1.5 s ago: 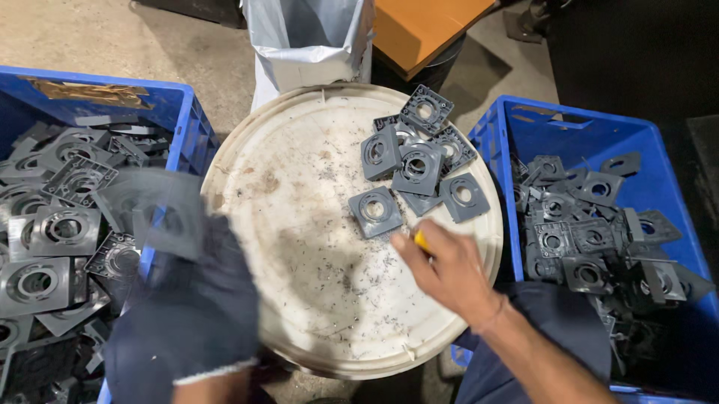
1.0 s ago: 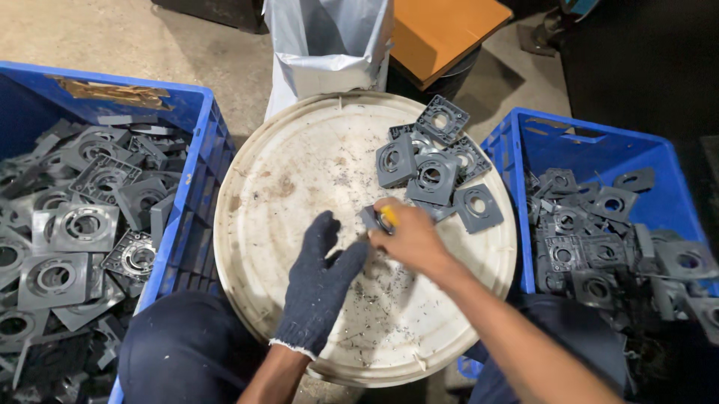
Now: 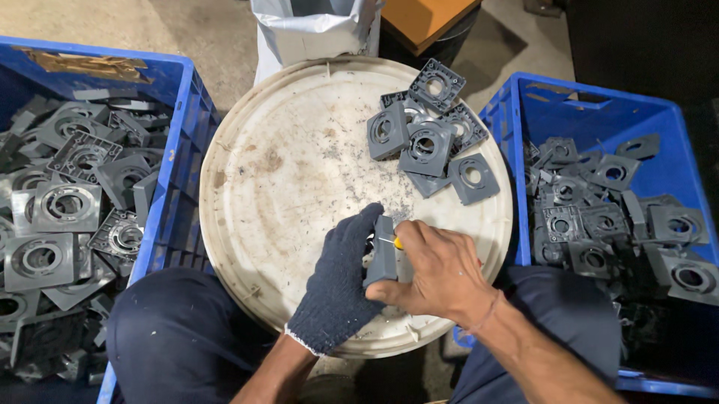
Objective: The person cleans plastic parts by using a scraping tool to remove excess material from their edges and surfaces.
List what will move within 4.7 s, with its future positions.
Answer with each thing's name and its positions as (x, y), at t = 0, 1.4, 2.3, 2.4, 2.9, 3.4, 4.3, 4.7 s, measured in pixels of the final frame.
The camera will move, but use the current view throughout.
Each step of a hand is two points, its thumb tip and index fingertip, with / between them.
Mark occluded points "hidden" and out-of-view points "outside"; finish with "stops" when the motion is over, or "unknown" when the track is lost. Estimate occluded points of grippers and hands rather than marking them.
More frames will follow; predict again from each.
yellow-handled scraping knife: (398, 242) (391, 266) (403, 232) (397, 234) (392, 237) (394, 234) (387, 262) (405, 258)
gray square plastic part: (383, 254) (369, 249) (365, 255) (377, 264) (369, 259) (374, 266) (372, 269) (377, 260)
left hand: (388, 280)/(373, 207) (384, 275)/(359, 207) (396, 306)/(367, 208) (405, 316)/(378, 217) (394, 320)/(373, 212) (397, 331)/(378, 218) (394, 326)/(374, 219) (394, 312)/(367, 205)
right hand: (368, 289)/(404, 236) (369, 277)/(403, 272) (411, 237)/(403, 234) (408, 240)/(402, 237) (396, 255)/(391, 251) (405, 243)/(402, 241) (391, 271)/(393, 270) (382, 265)/(387, 271)

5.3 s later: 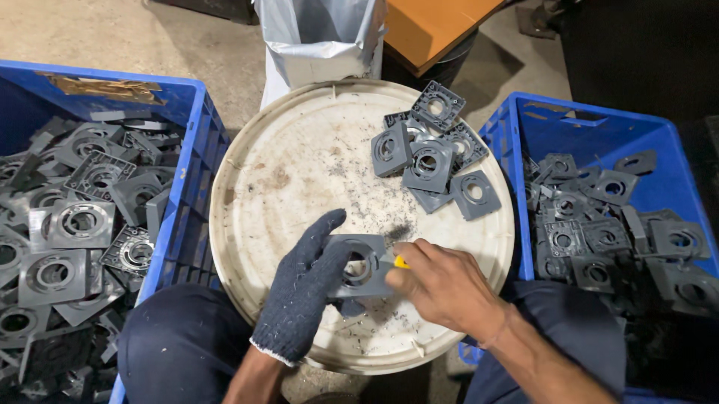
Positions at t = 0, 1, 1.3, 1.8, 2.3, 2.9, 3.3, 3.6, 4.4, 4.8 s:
yellow-handled scraping knife: (400, 261) (458, 129) (422, 121) (402, 248) (416, 296) (400, 259) (389, 263) (394, 261) (389, 277) (412, 271)
gray square plastic part: (359, 266) (138, 182) (63, 154) stops
gray square plastic part: (437, 107) (437, 107) (435, 106) (399, 228) (368, 263) (377, 265) (377, 269) (376, 263) (375, 262) (378, 244)
gray square plastic part: (428, 165) (428, 165) (428, 165) (413, 320) (397, 334) stops
gray square plastic part: (390, 149) (390, 149) (390, 149) (323, 239) (307, 275) stops
gray square plastic part: (475, 194) (475, 194) (475, 194) (462, 260) (456, 270) stops
gray square plastic part: (409, 128) (409, 128) (394, 170) (368, 242) stops
gray square plastic part: (430, 198) (430, 198) (430, 198) (437, 301) hidden hidden hidden hidden hidden hidden
left hand: (342, 247)/(341, 217) (263, 226)/(270, 205) (327, 239)/(324, 224) (352, 253)/(345, 222) (400, 297)/(365, 222) (397, 306)/(371, 231) (390, 299)/(370, 233) (388, 291)/(366, 222) (388, 291)/(363, 222) (384, 275)/(340, 226)
right hand: (391, 280)/(400, 250) (431, 132)/(447, 114) (400, 123)/(420, 108) (392, 260)/(389, 226) (387, 308)/(368, 269) (379, 301)/(397, 245) (366, 299)/(402, 272) (368, 294)/(405, 268) (371, 288)/(402, 287) (383, 272)/(395, 258)

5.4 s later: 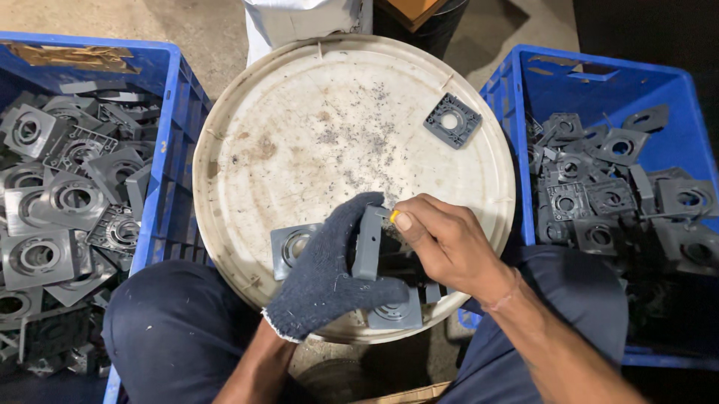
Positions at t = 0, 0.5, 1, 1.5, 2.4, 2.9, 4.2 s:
yellow-handled scraping knife: (393, 217) (387, 245) (377, 277) (378, 279) (393, 233) (387, 247) (411, 225)
gray square plastic part: (368, 242) (365, 253) (354, 234) (359, 243) (352, 239) (353, 247) (95, 226)
gray square plastic part: (393, 305) (393, 305) (393, 305) (393, 305) (393, 305) (393, 305) (352, 244)
left hand: (404, 298)/(373, 196) (398, 305)/(368, 206) (389, 286)/(356, 188) (389, 297)/(366, 195) (339, 215)/(340, 185) (337, 229)/(337, 194) (379, 274)/(365, 200)
right hand: (402, 220)/(397, 217) (393, 251)/(392, 239) (384, 266)/(379, 265) (390, 270)/(384, 267) (378, 266)/(398, 229) (364, 284)/(403, 254) (407, 233)/(401, 218)

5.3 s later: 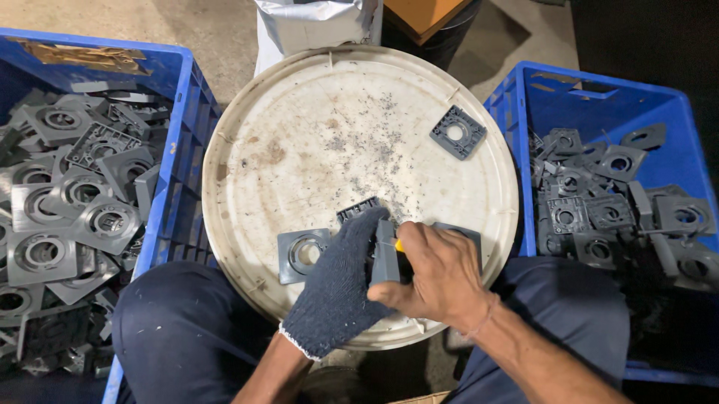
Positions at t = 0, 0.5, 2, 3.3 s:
yellow-handled scraping knife: (399, 245) (422, 249) (400, 236) (400, 239)
gray square plastic part: (385, 255) (389, 254) (375, 255) (361, 248)
left hand: (399, 288)/(377, 211) (407, 297)/(367, 199) (400, 318)/(376, 211) (340, 218)/(349, 202)
right hand: (379, 289)/(413, 255) (389, 258)/(409, 264) (413, 249)/(403, 250) (390, 262)/(401, 232)

